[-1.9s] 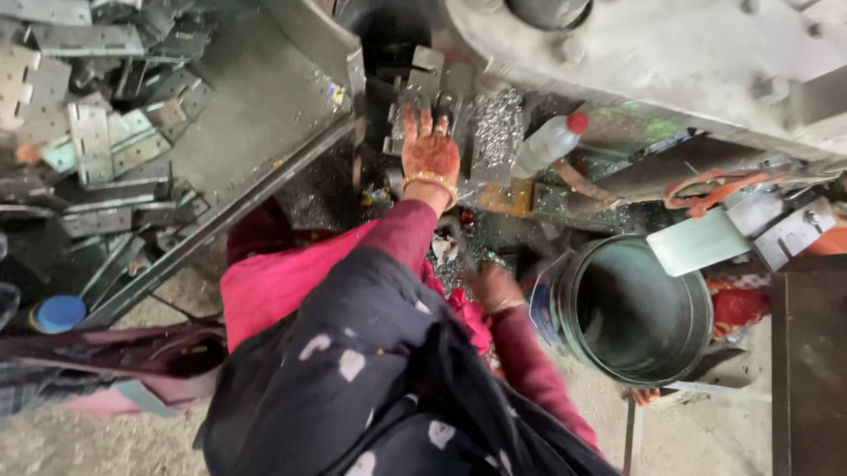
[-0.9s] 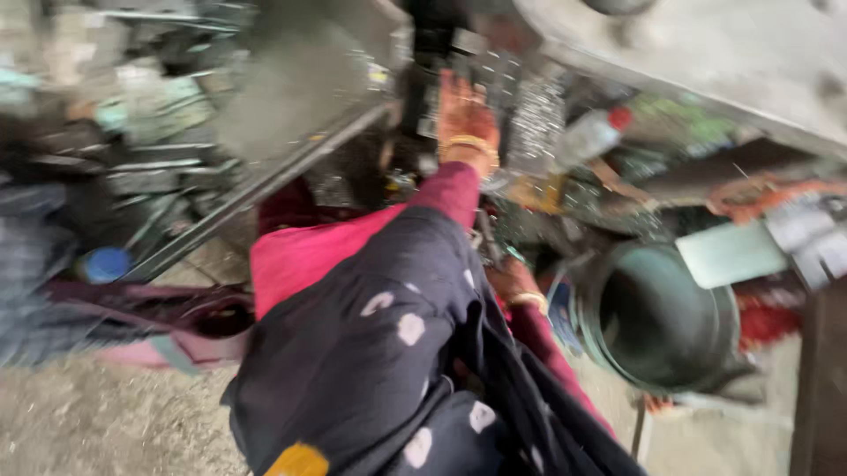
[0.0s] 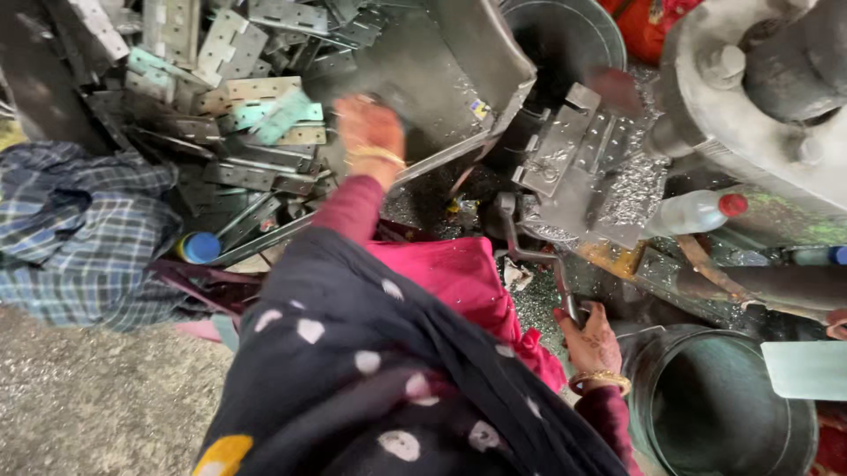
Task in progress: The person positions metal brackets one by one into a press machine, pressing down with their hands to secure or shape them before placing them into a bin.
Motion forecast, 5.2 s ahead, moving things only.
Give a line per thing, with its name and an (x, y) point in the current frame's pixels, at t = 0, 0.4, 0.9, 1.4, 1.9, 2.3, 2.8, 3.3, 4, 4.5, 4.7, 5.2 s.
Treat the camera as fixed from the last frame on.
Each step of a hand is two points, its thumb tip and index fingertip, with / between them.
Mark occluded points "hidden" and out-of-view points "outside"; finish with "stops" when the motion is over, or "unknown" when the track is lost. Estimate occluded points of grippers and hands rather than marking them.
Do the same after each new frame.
bent metal lever handle: (557, 267) (552, 262) (556, 268) (560, 286) (551, 280) (541, 289) (544, 279) (546, 270) (551, 282) (535, 289) (532, 281) (541, 282)
perforated steel hinge: (275, 116) (238, 90) (462, 118) (572, 179) (577, 161) (557, 146) (566, 135) (582, 140) (565, 208) (554, 177) (547, 149) (553, 146)
left hand: (374, 112)/(363, 107) (287, 132)/(260, 86) (438, 133)/(444, 114) (562, 221)/(558, 212) (566, 201)/(560, 188) (570, 195)/(566, 180) (588, 180)/(596, 158) (571, 197)/(580, 168) (546, 227)/(543, 220) (554, 203)/(550, 198) (566, 191)/(566, 175) (566, 189)/(567, 172)
right hand: (556, 309)/(581, 302) (553, 308)/(578, 298) (552, 309)/(580, 295) (553, 311)/(585, 304) (540, 312)/(561, 314) (533, 319)/(553, 320) (530, 321)/(548, 325) (538, 314)/(569, 309) (543, 313)/(575, 305) (527, 325)/(544, 324) stops

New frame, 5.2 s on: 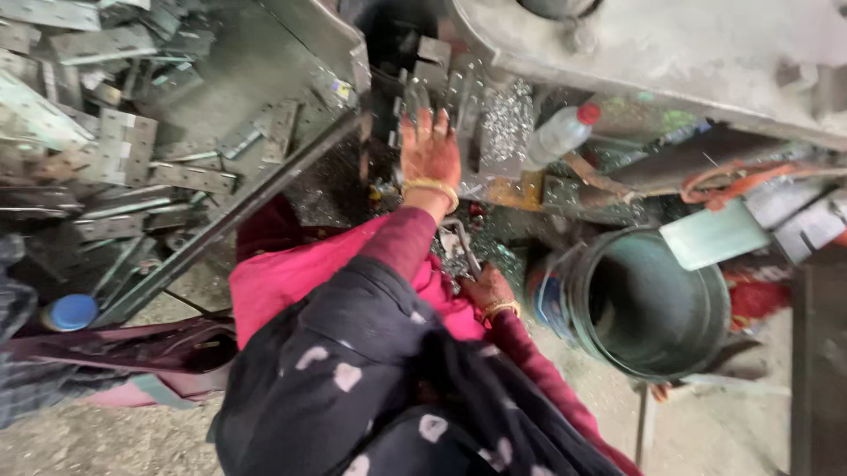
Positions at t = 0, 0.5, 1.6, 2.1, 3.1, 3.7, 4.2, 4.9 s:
perforated steel hinge: (279, 131) (279, 131) (452, 141) (449, 116) (426, 95) (433, 78) (453, 159) (444, 140)
left hand: (446, 141)/(444, 125) (366, 132)/(364, 121) (454, 172)/(449, 163) (452, 148)/(447, 134) (455, 124)/(452, 108) (456, 123)/(454, 114) (442, 199)/(440, 167) (445, 169)/(444, 156)
right hand: (456, 277)/(481, 271) (458, 279)/(483, 266) (470, 261)/(492, 248) (467, 268)/(490, 264) (468, 273)/(484, 269) (463, 265)/(490, 260) (462, 278)/(491, 261) (467, 265)/(498, 255)

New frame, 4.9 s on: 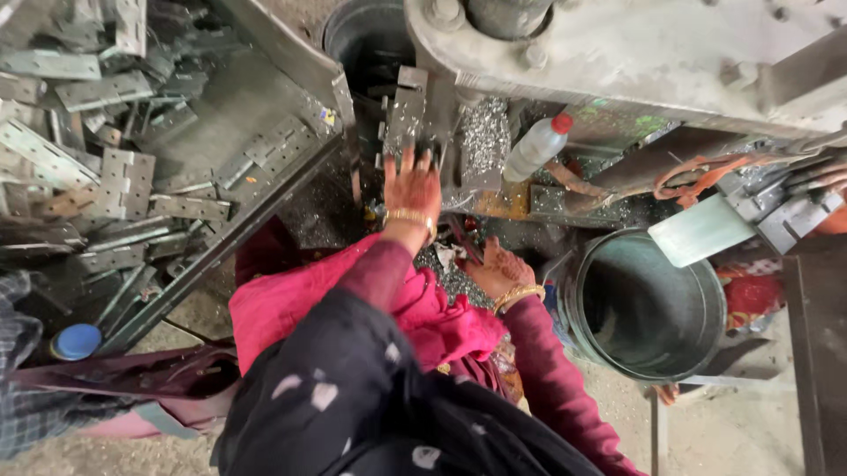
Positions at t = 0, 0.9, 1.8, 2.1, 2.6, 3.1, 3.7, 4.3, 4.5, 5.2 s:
perforated steel hinge: (426, 148) (402, 118) (412, 93) hidden hidden hidden hidden hidden hidden hidden
perforated steel hinge: (282, 147) (282, 147) (282, 147) (274, 136) (373, 141) (424, 127) (407, 115) (418, 100) (426, 117) (434, 167)
left hand: (433, 177)/(432, 165) (433, 151)/(430, 139) (436, 128)/(435, 114) (272, 136)/(260, 126) (385, 169)/(381, 158) (434, 165)/(429, 151) (438, 152)/(436, 141) (444, 127)/(444, 107) (443, 174)/(439, 147) (436, 191)/(433, 182)
right hand: (461, 268)/(492, 257) (461, 278)/(480, 277) (465, 281)/(480, 277) (456, 288)/(470, 279) (452, 281)/(470, 277) (465, 272)/(488, 266) (465, 281)/(487, 285) (466, 282)/(481, 288) (460, 281)/(476, 272) (463, 273)/(491, 266)

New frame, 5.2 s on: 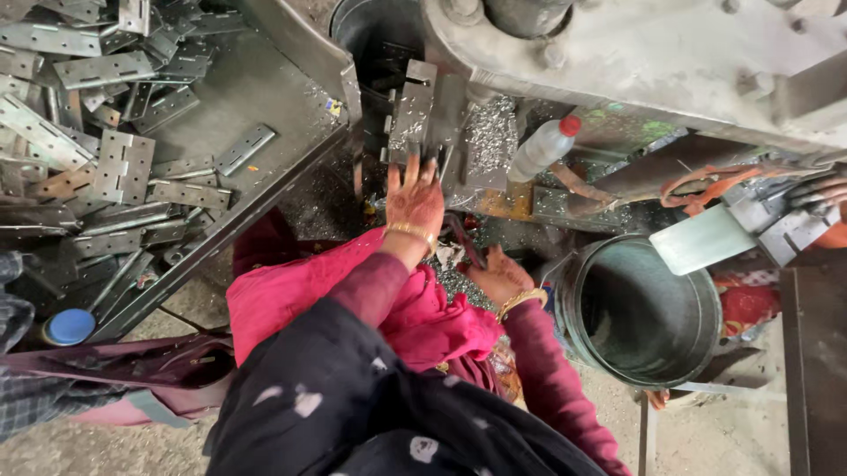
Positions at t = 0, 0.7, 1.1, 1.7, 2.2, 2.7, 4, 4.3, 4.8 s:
perforated steel hinge: (438, 159) (424, 110) (408, 108) (416, 89) hidden hidden hidden hidden hidden
perforated steel hinge: (245, 149) (245, 149) (245, 149) (245, 149) (231, 149) (374, 130) (406, 113) (412, 91) (410, 92)
left hand: (438, 183)/(434, 174) (439, 151)/(439, 141) (441, 144)/(436, 141) (453, 130)/(447, 117) (220, 146)/(212, 134) (384, 146)/(380, 134) (437, 153)/(434, 142) (440, 138)/(437, 136) (442, 134)/(439, 125)
right hand: (461, 267)/(489, 260) (458, 266)/(475, 267) (459, 282)/(461, 281) (466, 273)/(485, 277) (457, 280)/(472, 278) (456, 278)/(471, 275) (459, 275)/(483, 269) stops

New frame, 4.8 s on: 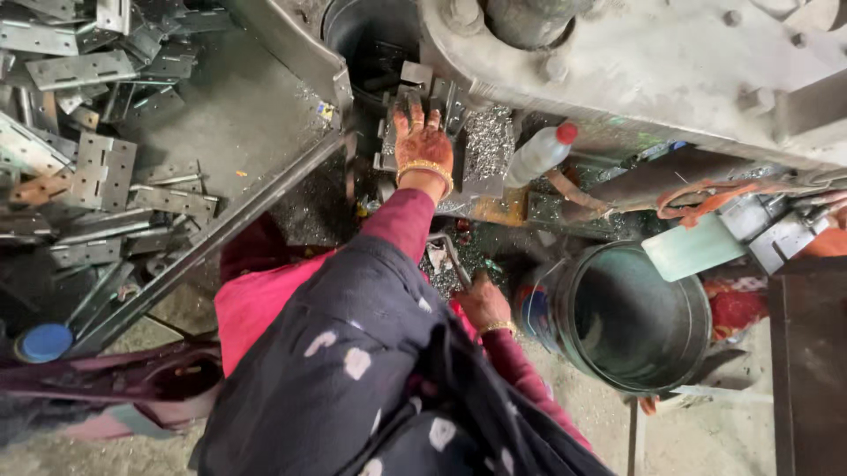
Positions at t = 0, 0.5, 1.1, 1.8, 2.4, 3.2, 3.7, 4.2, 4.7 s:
perforated steel hinge: (410, 106) (422, 88) (445, 134) (413, 134) (396, 111) hidden hidden hidden hidden
perforated steel hinge: hidden hidden hidden hidden hidden hidden (213, 123) (435, 163) (439, 140)
left hand: (439, 144)/(436, 134) (452, 128)/(449, 109) (465, 160)/(457, 158) (440, 162)/(436, 154) (434, 148)/(430, 124) (207, 152)/(166, 139) (221, 129)/(219, 120) (446, 190)/(443, 181) (446, 175)/(439, 165)

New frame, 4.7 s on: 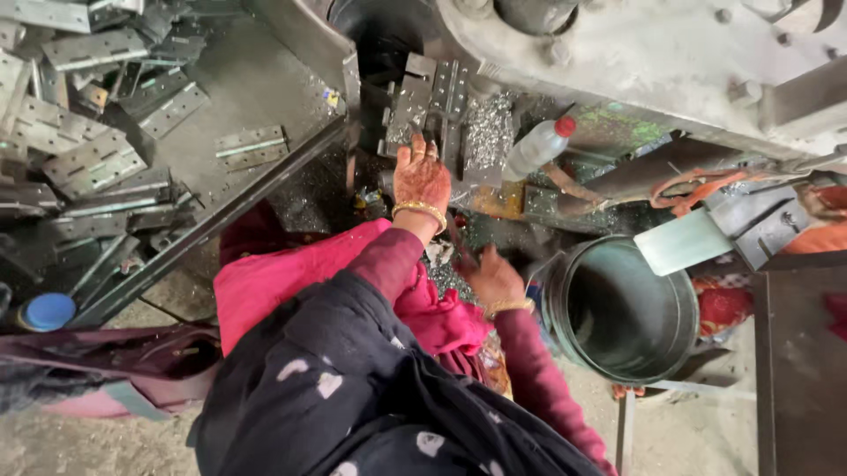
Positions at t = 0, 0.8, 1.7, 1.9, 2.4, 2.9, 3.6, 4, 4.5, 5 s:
bent metal lever handle: (458, 241) (455, 232) (452, 238) (457, 246) (449, 240) (446, 234) (445, 240) (453, 230) (438, 225) (443, 239)
perforated steel hinge: (431, 135) (411, 97) (447, 186) (450, 126) (421, 126) (407, 113) (399, 103) (390, 94) hidden hidden
perforated steel hinge: (251, 147) (251, 147) (251, 147) (251, 147) (251, 147) (251, 147) (251, 147) (251, 147) (224, 156) (418, 131)
left hand: (438, 170)/(431, 160) (441, 144)/(436, 133) (431, 198)/(442, 177) (461, 153)/(457, 142) (442, 162)/(437, 153) (434, 151)/(430, 141) (433, 144)/(430, 135) (410, 123)/(410, 112) (234, 170)/(216, 138) (424, 158)/(419, 154)

